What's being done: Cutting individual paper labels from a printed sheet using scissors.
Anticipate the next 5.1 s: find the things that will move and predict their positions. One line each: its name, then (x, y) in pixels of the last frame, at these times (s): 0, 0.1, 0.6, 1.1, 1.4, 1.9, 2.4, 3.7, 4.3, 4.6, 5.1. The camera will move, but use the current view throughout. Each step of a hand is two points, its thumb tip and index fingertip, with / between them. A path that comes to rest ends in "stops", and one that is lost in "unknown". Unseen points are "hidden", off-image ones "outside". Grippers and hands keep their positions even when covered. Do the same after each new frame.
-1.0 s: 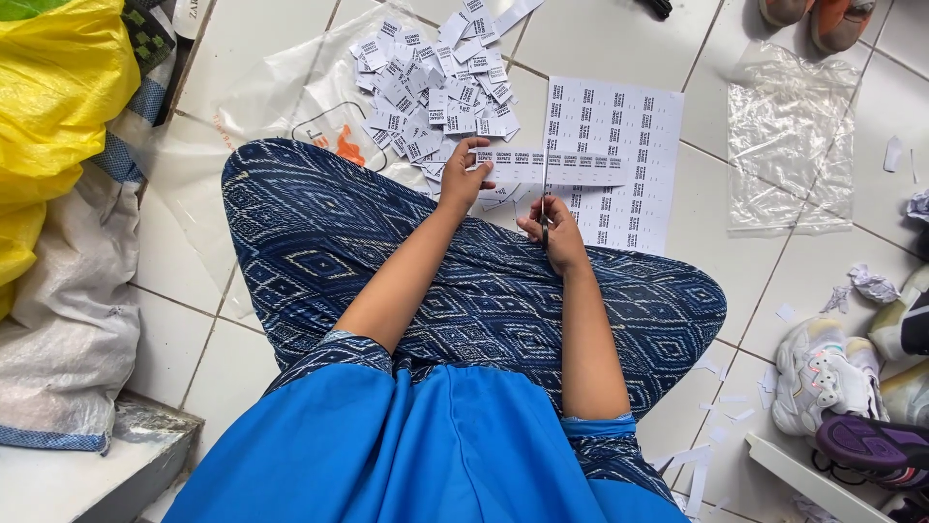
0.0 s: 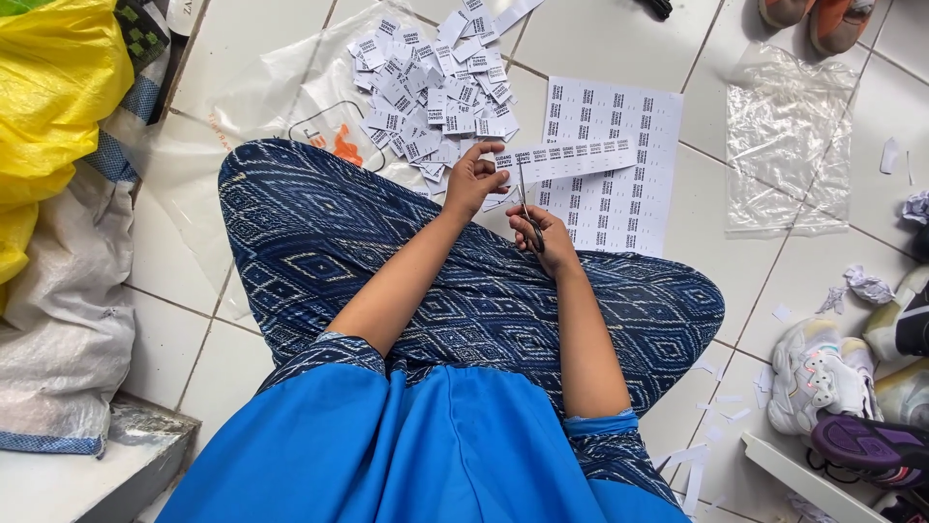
strip of printed paper labels: (563, 160) (564, 162) (569, 166) (569, 165) (569, 165) (569, 165) (572, 170) (575, 173) (564, 183) (566, 177) (560, 167)
left hand: (507, 174)/(502, 147) (508, 175)/(503, 148) (513, 179)/(503, 154) (512, 179)/(500, 155) (513, 178)/(501, 154) (513, 178)/(502, 155) (515, 181)/(504, 159) (467, 168)/(454, 135) (505, 208)/(514, 188) (496, 198)/(519, 174) (499, 198)/(511, 173)

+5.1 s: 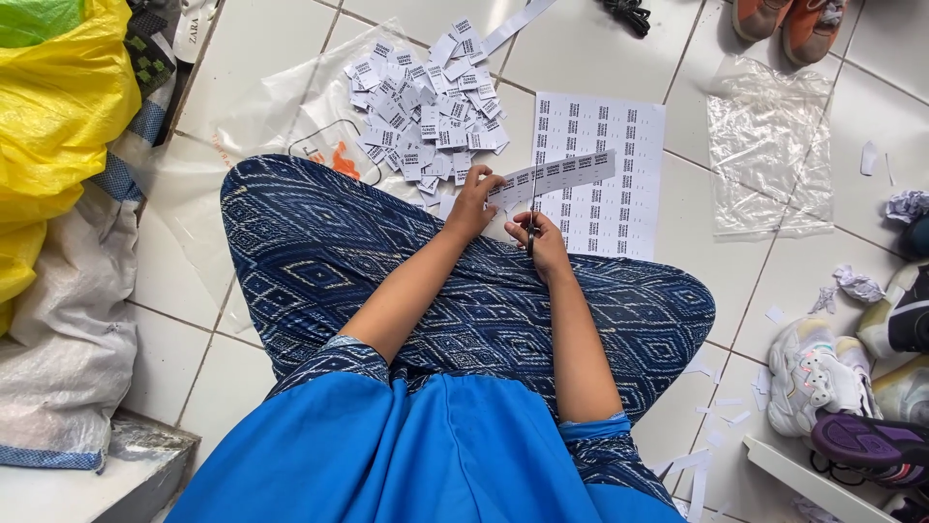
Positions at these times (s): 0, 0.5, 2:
black-handled scissors: (531, 224) (538, 214) (539, 204)
left hand: (493, 209)/(503, 184) (485, 192)/(483, 158) (485, 185)/(485, 158)
right hand: (503, 224)/(514, 217) (515, 216)/(520, 210) (522, 216)/(534, 196)

